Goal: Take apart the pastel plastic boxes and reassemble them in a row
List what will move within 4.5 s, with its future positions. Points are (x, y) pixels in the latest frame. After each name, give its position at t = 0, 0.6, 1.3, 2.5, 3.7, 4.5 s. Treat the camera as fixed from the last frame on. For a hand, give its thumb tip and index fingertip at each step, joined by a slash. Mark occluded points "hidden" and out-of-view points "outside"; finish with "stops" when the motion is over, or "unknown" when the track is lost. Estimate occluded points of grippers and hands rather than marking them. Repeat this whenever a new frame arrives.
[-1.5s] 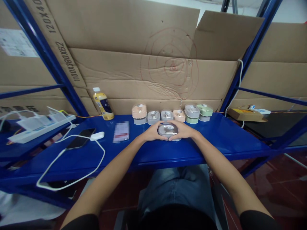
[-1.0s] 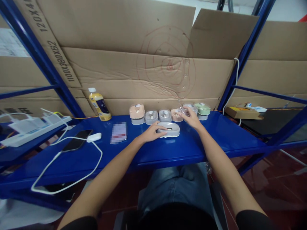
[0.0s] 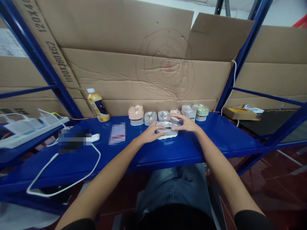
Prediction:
grey oval box with clear lid: (167, 130) (168, 130) (167, 128) (174, 110) stops
grey oval box with clear lid: (150, 118) (150, 118) (150, 118) (150, 120) (167, 132) (168, 131)
left hand: (165, 132)/(166, 129) (167, 139)/(164, 122) (163, 135)/(160, 118) (157, 127)/(154, 120) (168, 138)/(168, 131) (169, 137)/(167, 124)
right hand: (173, 129)/(170, 116) (170, 138)/(164, 123) (172, 134)/(169, 120) (171, 115)/(176, 111) (182, 115)/(182, 114) (175, 129)/(174, 117)

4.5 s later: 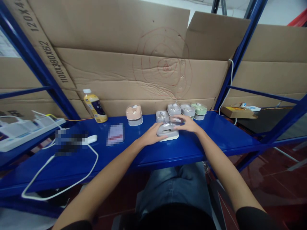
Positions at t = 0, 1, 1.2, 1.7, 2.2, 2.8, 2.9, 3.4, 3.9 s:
grey oval box with clear lid: (166, 130) (166, 131) (167, 131) (166, 131) (166, 133) (159, 111) (160, 110) stops
peach oval box with clear lid: (134, 112) (134, 112) (134, 112) (134, 112) (134, 112) (135, 112) (136, 111) (135, 109) (162, 127)
left hand: (167, 137)/(166, 123) (167, 142)/(166, 122) (165, 142)/(165, 123) (165, 142)/(164, 124) (163, 142)/(164, 124) (142, 115)/(131, 107) (142, 114)/(127, 107) (142, 112)/(131, 107) (163, 139)/(162, 117)
right hand: (174, 128)/(173, 117) (166, 141)/(162, 125) (167, 138)/(163, 126) (167, 140)/(162, 126) (170, 143)/(164, 126) (159, 116)/(166, 108) (157, 116)/(165, 109) (158, 114)/(165, 106) (163, 140)/(159, 117)

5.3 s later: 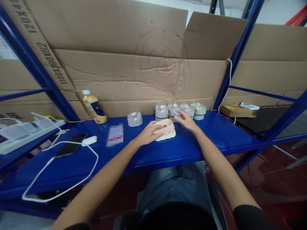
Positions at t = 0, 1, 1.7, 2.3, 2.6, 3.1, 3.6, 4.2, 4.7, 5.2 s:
peach oval box with clear lid: (164, 127) (165, 131) (146, 121) (149, 123) (150, 117) stops
grey oval box with clear lid: (135, 119) (135, 119) (135, 119) (135, 119) (135, 119) (135, 117) (153, 114) (166, 131) (163, 122) (166, 131)
left hand: (163, 133)/(165, 126) (168, 140)/(162, 120) (150, 126)/(141, 117) (153, 131)/(146, 122) (148, 120)/(148, 115) (141, 120)/(130, 115) (153, 122)/(147, 110) (164, 142)/(164, 122) (161, 128)/(162, 123) (165, 139)/(164, 125)

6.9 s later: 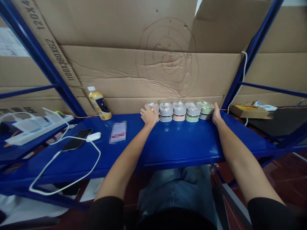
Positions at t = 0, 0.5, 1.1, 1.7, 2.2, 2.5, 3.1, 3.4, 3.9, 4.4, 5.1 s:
grey oval box with clear lid: (179, 108) (168, 109) stops
grey oval box with clear lid: (166, 109) (154, 109) (151, 109) stops
grey oval box with clear lid: (166, 119) (154, 119) (152, 120) stops
peach oval box with clear lid: hidden (143, 120) (136, 121) stops
grey oval box with clear lid: (152, 109) (142, 109) (139, 109) stops
peach oval box with clear lid: (179, 118) (168, 119) stops
grey oval box with clear lid: (193, 109) (182, 109) stops
green oval box with clear lid: (192, 118) (182, 119) (179, 119) stops
green oval box with clear lid: (206, 107) (196, 108) (194, 107) (167, 127) (168, 131) (170, 132) (157, 111) (170, 130) (172, 131) (172, 132) (216, 119)
grey oval box with clear lid: (205, 116) (195, 117) (192, 115) stops
left hand: (154, 106)/(148, 106) (136, 106)/(137, 106) (133, 105)/(129, 103) (166, 138)/(165, 118) (170, 142)/(169, 121) (169, 139)/(171, 129) (155, 118)/(157, 116) (168, 134)/(170, 128) (172, 142)/(169, 120) (172, 143)/(171, 122) (171, 139)/(170, 126)
right hand: (215, 100)/(206, 103) (202, 104)/(199, 105) (192, 110)/(202, 102) (177, 134)/(171, 118) (171, 142)/(166, 122) (182, 119)/(182, 112) (191, 110)/(188, 108) (181, 122)/(180, 112) (173, 139)/(168, 123) (171, 141)/(166, 125) (216, 116)/(222, 114)

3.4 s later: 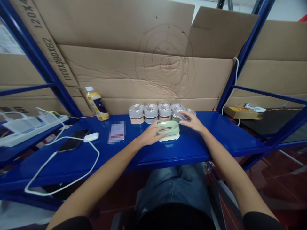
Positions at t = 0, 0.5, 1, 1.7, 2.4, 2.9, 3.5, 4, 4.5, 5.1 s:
green oval box with clear lid: (168, 129) (170, 131) (171, 132) (211, 120) (206, 117) (199, 113) stops
grey oval box with clear lid: (191, 113) (191, 113) (191, 113) (191, 113) (187, 115) (190, 123) (166, 132) (170, 133) (165, 120) (169, 132)
left hand: (167, 134)/(168, 129) (170, 141)/(167, 120) (170, 143)/(169, 122) (169, 139)/(168, 127) (169, 139)/(168, 127) (169, 139)/(168, 128) (170, 145)/(167, 119) (170, 141)/(173, 134) (163, 126)/(163, 120) (171, 144)/(166, 120)
right hand: (179, 122)/(178, 113) (171, 138)/(166, 123) (170, 140)/(164, 125) (212, 117)/(217, 115) (190, 114)/(192, 107) (190, 128)/(195, 120) (171, 136)/(168, 120) (179, 122)/(178, 115) (187, 112)/(184, 109) (172, 142)/(164, 126)

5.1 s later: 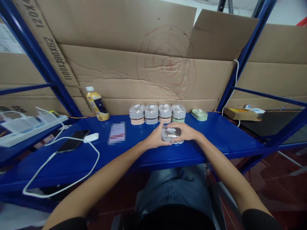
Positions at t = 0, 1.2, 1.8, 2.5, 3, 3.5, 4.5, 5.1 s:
grey oval box with clear lid: (178, 111) (178, 111) (178, 110) (172, 135) (170, 132) (170, 128) (172, 134) (201, 106)
grey oval box with clear lid: (171, 133) (191, 117) stops
left hand: (171, 145)/(167, 121) (168, 138)/(167, 129) (167, 137)/(167, 129) (169, 147)/(169, 126) (168, 138)/(170, 133) (166, 133)/(167, 127) (170, 144)/(167, 124) (168, 137)/(166, 125)
right hand: (173, 144)/(165, 127) (194, 117)/(195, 113) (177, 112)/(185, 109) (176, 148)/(171, 126) (184, 119)/(184, 113) (184, 120)/(184, 111) (173, 144)/(169, 127) (197, 110)/(207, 103)

